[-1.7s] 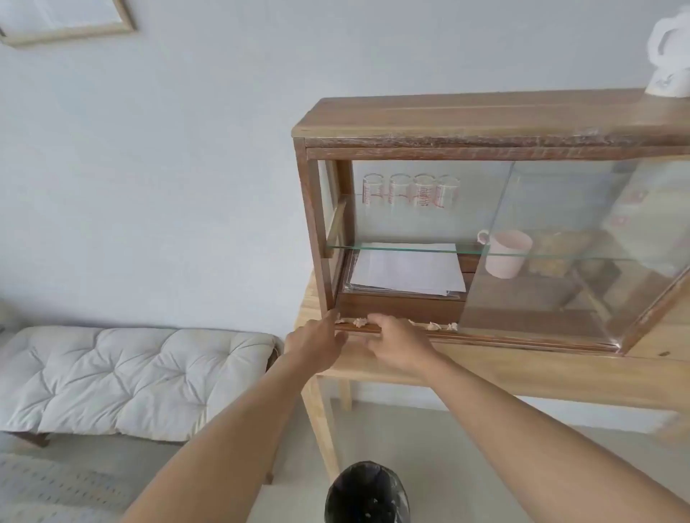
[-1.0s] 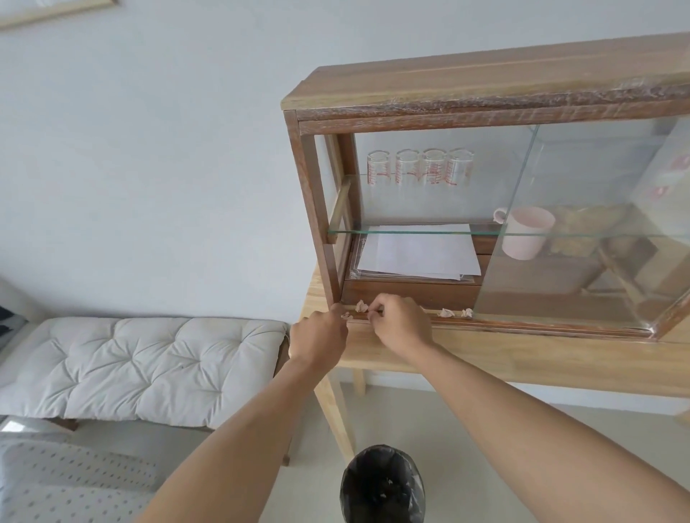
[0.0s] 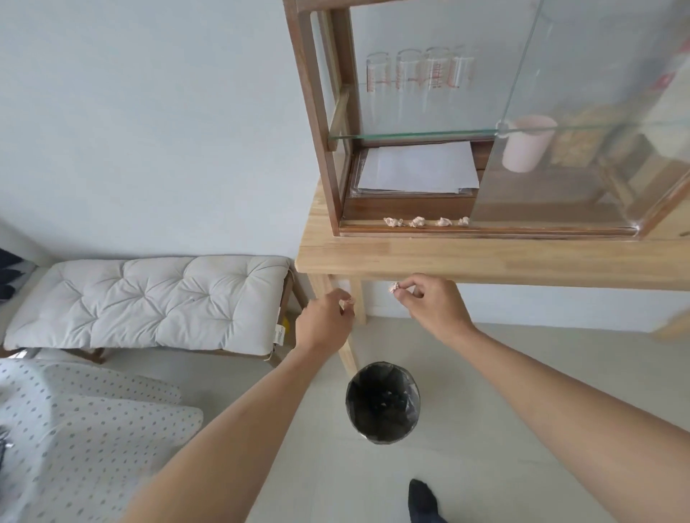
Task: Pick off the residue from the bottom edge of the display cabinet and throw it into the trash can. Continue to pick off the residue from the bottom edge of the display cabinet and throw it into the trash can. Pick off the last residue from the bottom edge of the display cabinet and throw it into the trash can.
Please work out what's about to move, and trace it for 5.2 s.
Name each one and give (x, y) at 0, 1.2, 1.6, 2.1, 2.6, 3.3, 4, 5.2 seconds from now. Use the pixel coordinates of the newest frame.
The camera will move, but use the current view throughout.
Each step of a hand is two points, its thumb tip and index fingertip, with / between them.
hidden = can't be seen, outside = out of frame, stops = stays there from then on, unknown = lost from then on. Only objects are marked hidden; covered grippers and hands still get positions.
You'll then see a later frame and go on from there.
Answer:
small whitish residue crumb: (392, 222) (392, 222) (392, 222) (392, 222) (376, 247) (366, 326) hidden hidden
small whitish residue crumb: (417, 222) (417, 222) (417, 222) (419, 220) (419, 239) (415, 336) hidden hidden
left hand: (346, 303)/(349, 298) (353, 287)/(345, 273) (378, 245)/(370, 232) (397, 219)/(395, 218) (386, 241)/(383, 238) (373, 322)/(373, 317) (368, 303)/(360, 292) (417, 220)/(414, 223)
right hand: (397, 290)/(397, 295) (425, 288)/(424, 282) (429, 242)/(431, 233) (415, 219)/(413, 215) (419, 240)/(415, 241) (410, 338)/(411, 341) (419, 303)/(419, 297) (441, 223)/(438, 227)

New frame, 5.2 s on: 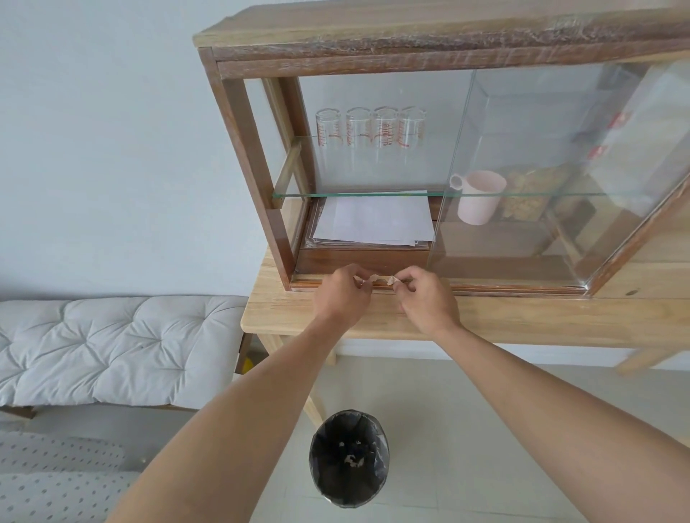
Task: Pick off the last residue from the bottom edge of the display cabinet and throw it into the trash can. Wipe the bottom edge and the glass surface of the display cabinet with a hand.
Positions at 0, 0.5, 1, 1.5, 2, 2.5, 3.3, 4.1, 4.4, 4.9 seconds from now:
small whitish residue crumb: (372, 279) (345, 309) (313, 393) (329, 440) hidden hidden hidden hidden hidden hidden
small whitish residue crumb: (391, 280) (385, 315) (359, 400) (348, 462) hidden hidden hidden hidden hidden hidden
small whitish residue crumb: (419, 277) (419, 277) (419, 277) (419, 277) (419, 277) (400, 294) (368, 322) (352, 402) hidden hidden
left hand: (372, 277)/(370, 280) (346, 308)/(346, 308) (317, 393)/(319, 390) (320, 415)/(317, 401) (312, 354)/(307, 343) (318, 340)/(297, 303) (321, 350)/(298, 304) stops
right hand: (396, 281)/(394, 285) (386, 314)/(384, 321) (360, 399)/(361, 404) (362, 434)/(361, 425) (371, 360)/(367, 368) (420, 289)/(424, 272) (372, 320)/(372, 322) (341, 401)/(344, 395) (351, 381)/(353, 378) (389, 319)/(382, 321)

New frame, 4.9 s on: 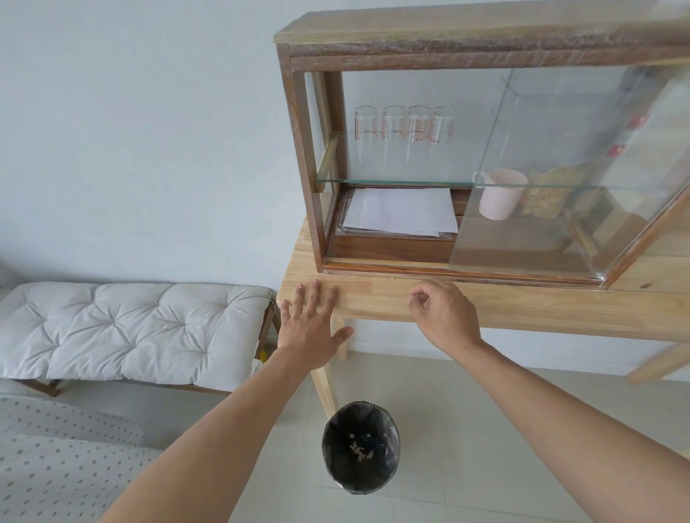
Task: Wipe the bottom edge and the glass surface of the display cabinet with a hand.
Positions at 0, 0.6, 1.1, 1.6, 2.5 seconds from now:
sliding glass cabinet door: (561, 181) (561, 181) (560, 185) (488, 183) (405, 180)
left hand: (350, 324)/(332, 283) (355, 276)/(309, 238) stops
right hand: (416, 299)/(410, 301) (462, 272)/(458, 228) (500, 229)/(507, 171) (426, 225)/(418, 170) (347, 222)/(333, 166)

